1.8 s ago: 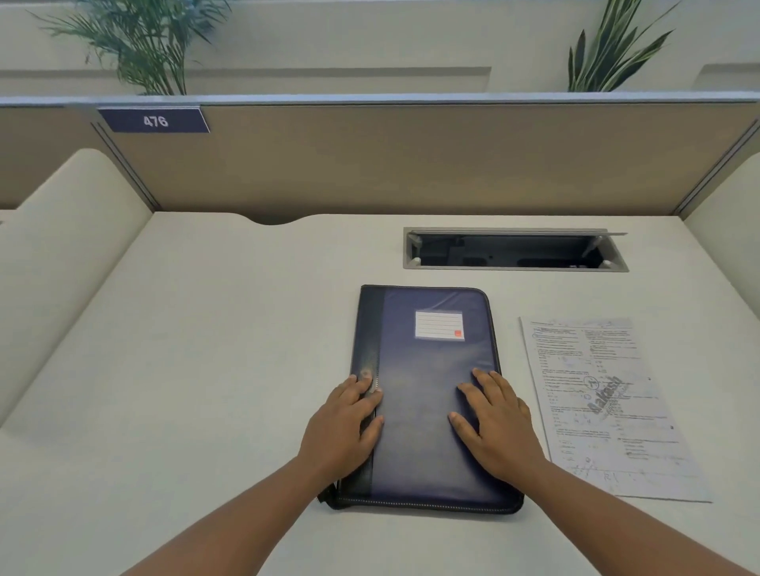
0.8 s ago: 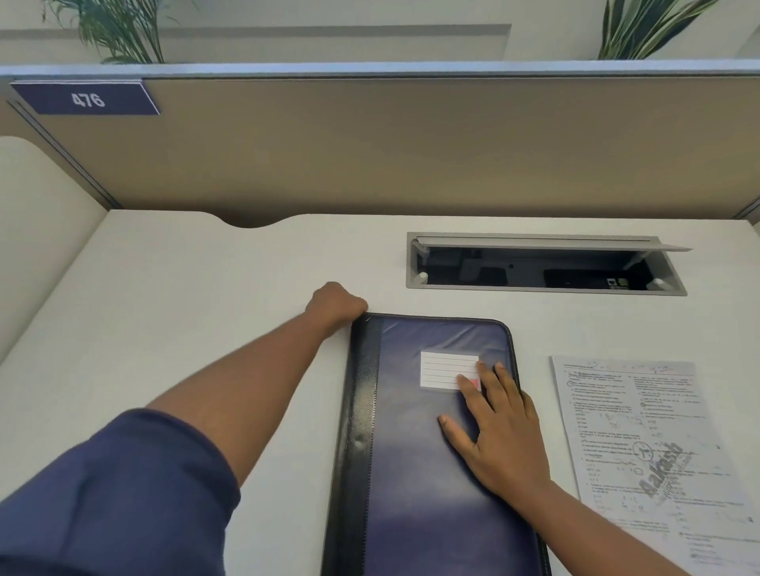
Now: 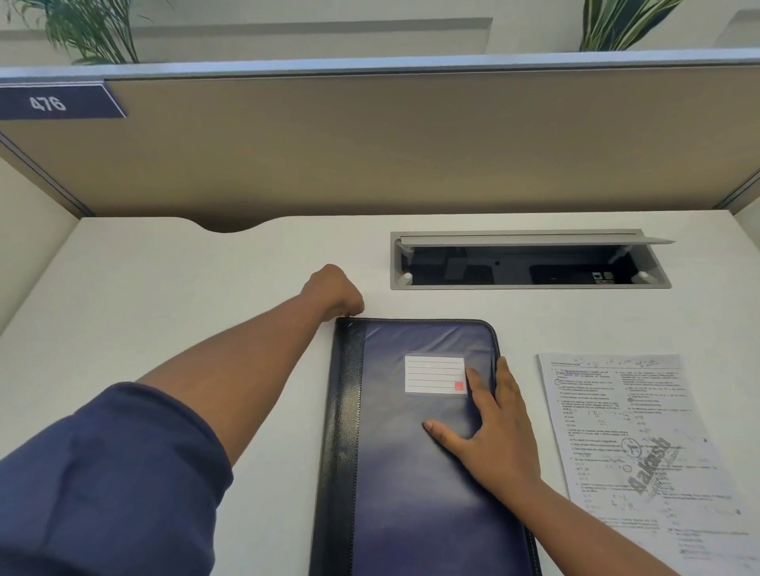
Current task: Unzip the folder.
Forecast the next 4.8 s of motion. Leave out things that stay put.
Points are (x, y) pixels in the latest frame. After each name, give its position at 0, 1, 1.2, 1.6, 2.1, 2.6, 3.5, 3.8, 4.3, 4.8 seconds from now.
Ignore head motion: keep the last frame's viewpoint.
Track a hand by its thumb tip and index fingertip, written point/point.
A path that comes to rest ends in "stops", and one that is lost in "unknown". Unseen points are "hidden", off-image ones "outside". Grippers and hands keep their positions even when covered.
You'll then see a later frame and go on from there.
navy zippered folder: (419, 457) (420, 451) (420, 452) (420, 451) (408, 450) (410, 444) (412, 447) (414, 450) (417, 460) (417, 471)
left hand: (345, 311)/(345, 303) (373, 310)/(369, 298) (362, 311)/(362, 302) (378, 314)/(379, 297) (452, 316)/(457, 305) (462, 315)/(456, 306) (445, 321)/(444, 321) (450, 319)/(450, 320) (470, 378)/(495, 380) (464, 381)/(491, 388)
right hand: (429, 420)/(471, 362) (430, 424)/(466, 372) (430, 423)/(468, 371) (428, 425)/(464, 373) (423, 427)/(453, 373) (450, 315)/(459, 327) (489, 344)/(489, 344) (509, 401)/(519, 398) (505, 396)/(499, 403) (535, 477)/(530, 488)

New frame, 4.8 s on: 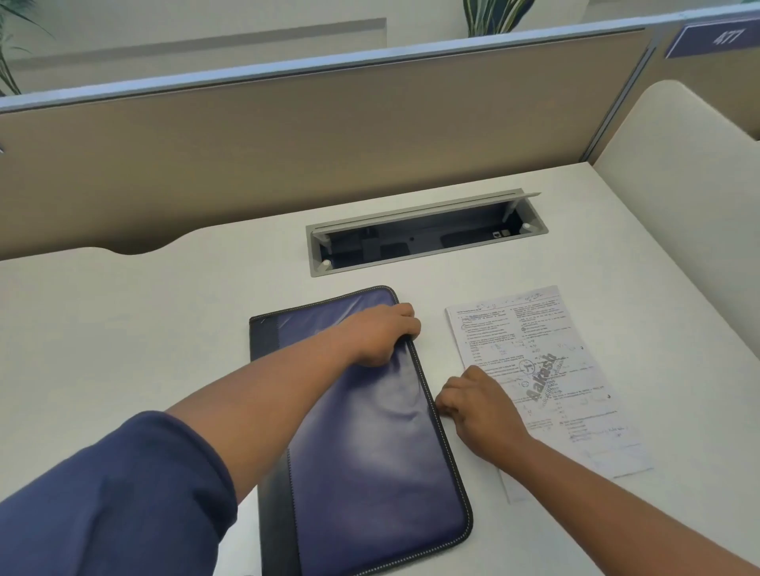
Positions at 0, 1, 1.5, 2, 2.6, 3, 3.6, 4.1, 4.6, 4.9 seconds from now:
left hand: (381, 341)/(405, 343) (454, 495)/(459, 475) (449, 494)/(455, 481) (444, 496)/(453, 486) (446, 496)/(455, 486) (448, 493)/(457, 482) (449, 493)/(462, 476) (424, 563)/(447, 484) (423, 557)/(419, 540) (426, 554)/(422, 540)
right hand: (451, 407)/(447, 416) (481, 508)/(475, 517) (460, 559)/(458, 569) (450, 563)/outside (460, 558)/outside (475, 538)/(477, 558) (450, 554)/(450, 561) (452, 553)/(450, 559) (452, 553)/(447, 567) (458, 558)/outside

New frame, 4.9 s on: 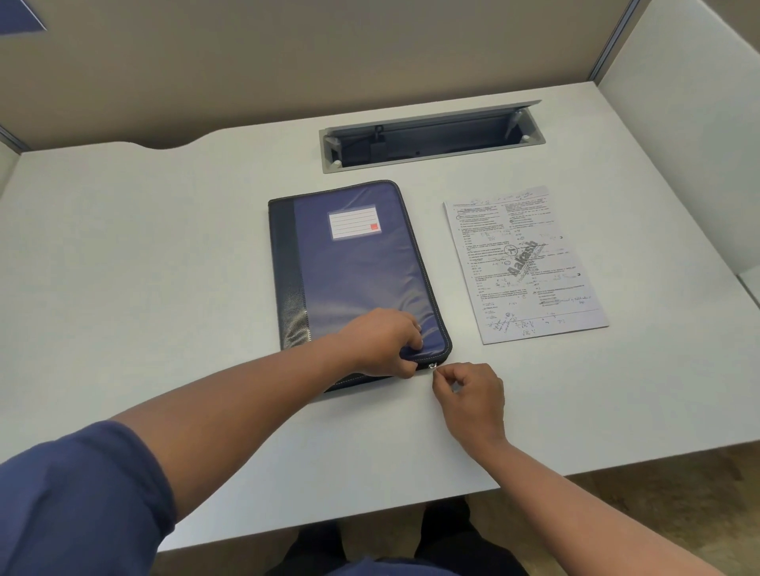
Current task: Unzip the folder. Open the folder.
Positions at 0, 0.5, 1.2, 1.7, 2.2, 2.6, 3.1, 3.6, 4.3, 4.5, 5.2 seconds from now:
navy zippered folder: (353, 280) (353, 281) (351, 284) (339, 280) (341, 280) (342, 278) (345, 274) (358, 278) (324, 271) (295, 275) (276, 297)
left hand: (413, 366)/(409, 359) (411, 370)/(414, 355) (385, 386)/(365, 364) (357, 384)/(344, 393) (369, 385)/(361, 399) (318, 393)/(319, 413) (264, 400)/(261, 416) (307, 331)/(290, 311) (296, 259)/(289, 248) (277, 190)/(262, 168) (97, 266)/(95, 220)
right hand: (438, 376)/(434, 387) (391, 391)/(393, 399) (414, 335)/(439, 323) (397, 336)/(426, 330) (400, 335)/(424, 339) (408, 326)/(430, 331) (415, 321)/(437, 325) (423, 330)/(448, 336) (364, 278)/(372, 285) (258, 269)/(276, 276) (387, 339)/(400, 301)

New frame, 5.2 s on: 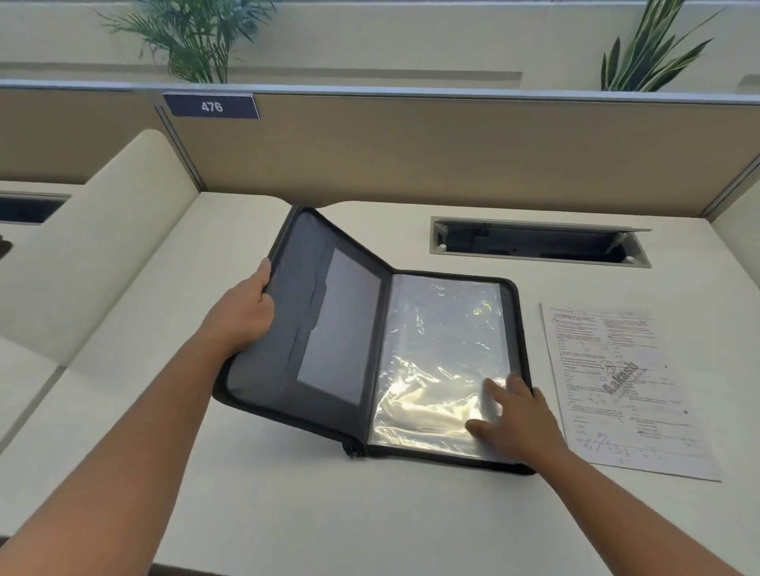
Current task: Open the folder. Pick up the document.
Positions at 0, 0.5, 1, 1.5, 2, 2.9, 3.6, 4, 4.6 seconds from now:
navy zippered folder: (380, 356) (397, 368) stops
printed paper document: (621, 385) (621, 385) (621, 385) (621, 385) (626, 385) (712, 344) (705, 345) (705, 355) (710, 351)
left hand: (257, 298)/(264, 261) (265, 366)/(276, 334) (299, 365)/(303, 343) (555, 376)/(572, 367) (588, 374)/(577, 361) (646, 319)/(659, 317) (633, 323)/(652, 314) (632, 342)/(655, 331) (644, 336)/(649, 325)
right hand: (471, 425)/(486, 389) (489, 436)/(507, 392) (492, 429)/(509, 390) (653, 417)/(674, 397) (659, 423)/(674, 406) (755, 372)/outside (734, 405)/(729, 388) (731, 413)/(729, 390) (740, 406)/(745, 391)

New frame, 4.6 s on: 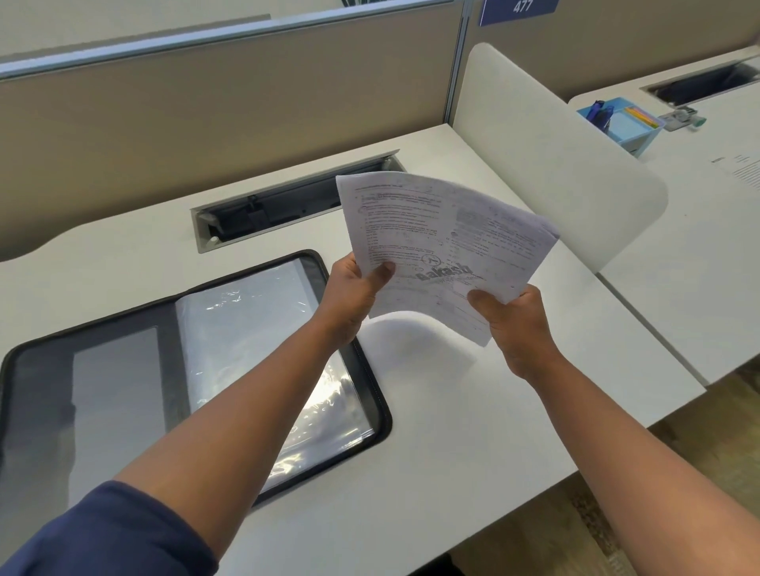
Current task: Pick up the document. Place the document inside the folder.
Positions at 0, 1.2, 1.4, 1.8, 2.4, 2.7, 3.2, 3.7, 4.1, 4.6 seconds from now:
printed paper document: (437, 255) (417, 272) (423, 268) (430, 260) (430, 269) (421, 261) (330, 264) (274, 246) (244, 252) (212, 232)
left hand: (389, 264)/(391, 251) (335, 254)/(300, 218) (345, 250)/(347, 239) (370, 284)/(369, 258) (377, 294)/(373, 278) (345, 256)/(357, 258) (243, 228)/(276, 226) (191, 210)/(83, 154) (185, 277)/(197, 267) (150, 250)/(160, 245)
right hand: (470, 294)/(468, 281) (499, 296)/(495, 284) (502, 300)/(498, 287) (480, 320)/(477, 291) (475, 332)/(457, 312) (478, 317)/(471, 292) (377, 242)/(397, 184) (320, 235)/(314, 240) (287, 250)/(281, 243) (264, 242)/(254, 237)

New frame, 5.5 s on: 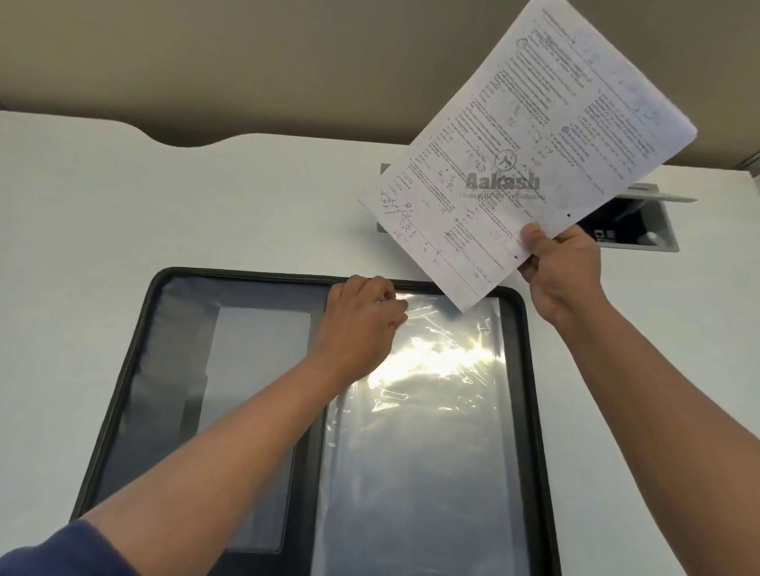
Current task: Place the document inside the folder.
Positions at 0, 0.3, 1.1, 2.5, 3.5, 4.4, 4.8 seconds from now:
printed paper document: (522, 154) (518, 138) (470, 191) (446, 245) (435, 287) (428, 329) (427, 344)
left hand: (396, 315)/(398, 312) (396, 313)/(401, 316) (401, 314)/(406, 295) (373, 326)/(362, 219) (379, 330)/(371, 230) (380, 329)/(363, 229) (379, 330)/(359, 227)
right hand: (524, 228)/(527, 215) (513, 214)/(520, 200) (494, 243)/(493, 229) (489, 266)/(480, 253) (491, 262)/(480, 256) (489, 280)/(480, 276) (488, 297)/(477, 292)

